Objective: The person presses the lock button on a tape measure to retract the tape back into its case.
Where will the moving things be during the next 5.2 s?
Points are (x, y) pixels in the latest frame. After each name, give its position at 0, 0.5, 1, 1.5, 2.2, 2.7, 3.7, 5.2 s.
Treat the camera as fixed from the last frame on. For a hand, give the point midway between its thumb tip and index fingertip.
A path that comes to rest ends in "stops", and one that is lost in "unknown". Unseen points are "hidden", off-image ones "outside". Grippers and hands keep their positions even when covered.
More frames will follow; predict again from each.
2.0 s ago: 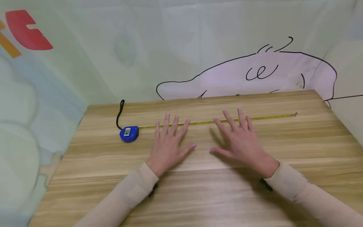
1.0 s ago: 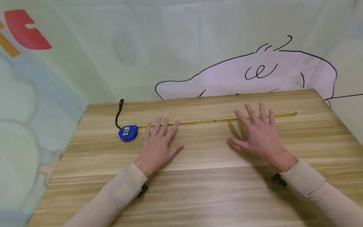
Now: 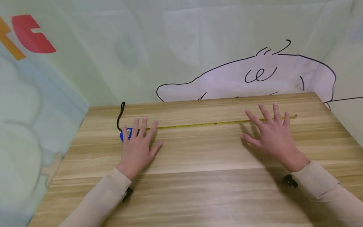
left hand: (154, 131) (145, 132) unknown
right hand: (237, 124) (244, 124) (256, 122) (271, 117) (279, 114) (284, 120) (291, 124) (295, 122)

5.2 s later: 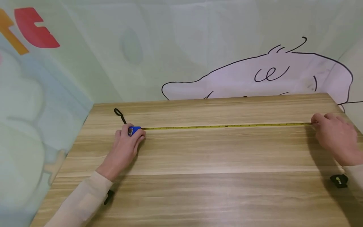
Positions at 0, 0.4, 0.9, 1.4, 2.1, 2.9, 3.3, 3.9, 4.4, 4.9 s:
blue tape measure with yellow tape and black strap: (134, 133) (135, 133) (137, 133) (137, 135) (137, 135) (138, 134) (139, 135) (139, 135) (141, 136) (142, 137)

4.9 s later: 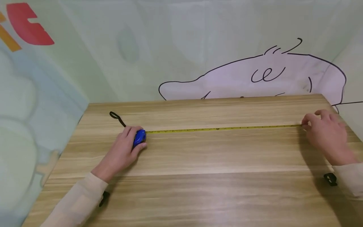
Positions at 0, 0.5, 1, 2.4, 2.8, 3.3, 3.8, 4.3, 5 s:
blue tape measure with yellow tape and black strap: (138, 136) (139, 137) (141, 138) (149, 137) (151, 138) (150, 138) (151, 139) (153, 138) (154, 135)
left hand: (139, 135) (139, 136) (141, 137) (150, 136) (151, 137) (151, 137) (151, 138) (156, 137) (155, 135)
right hand: (296, 125) (291, 125) (287, 125) (277, 124) (271, 125) (264, 125) (256, 126) (253, 126) (248, 126)

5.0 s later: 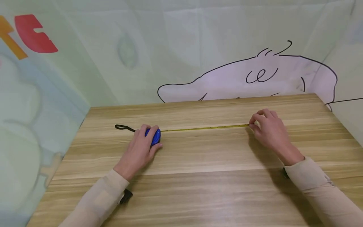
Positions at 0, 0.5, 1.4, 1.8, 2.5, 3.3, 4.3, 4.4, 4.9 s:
blue tape measure with yellow tape and black strap: (153, 136) (155, 136) (157, 136) (159, 136) (160, 135) (162, 135) (169, 135) stops
left hand: (154, 135) (156, 136) (159, 137) (161, 136) (161, 134) (163, 135) (169, 135) stops
right hand: (243, 126) (241, 125) (239, 125) (236, 126) (233, 127) (225, 127) (219, 128) (217, 128) (213, 129)

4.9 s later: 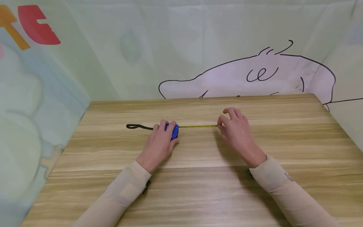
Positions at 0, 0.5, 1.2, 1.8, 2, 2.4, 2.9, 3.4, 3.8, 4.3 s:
blue tape measure with yellow tape and black strap: (171, 131) (174, 130) (177, 131) (179, 130) (181, 131) (184, 129) stops
left hand: (172, 131) (174, 131) (177, 131) (179, 131) (182, 131) (183, 130) stops
right hand: (213, 126) (209, 126) (203, 128) (202, 127) (201, 127) (197, 127) (193, 127) (190, 126) (190, 125) (187, 122)

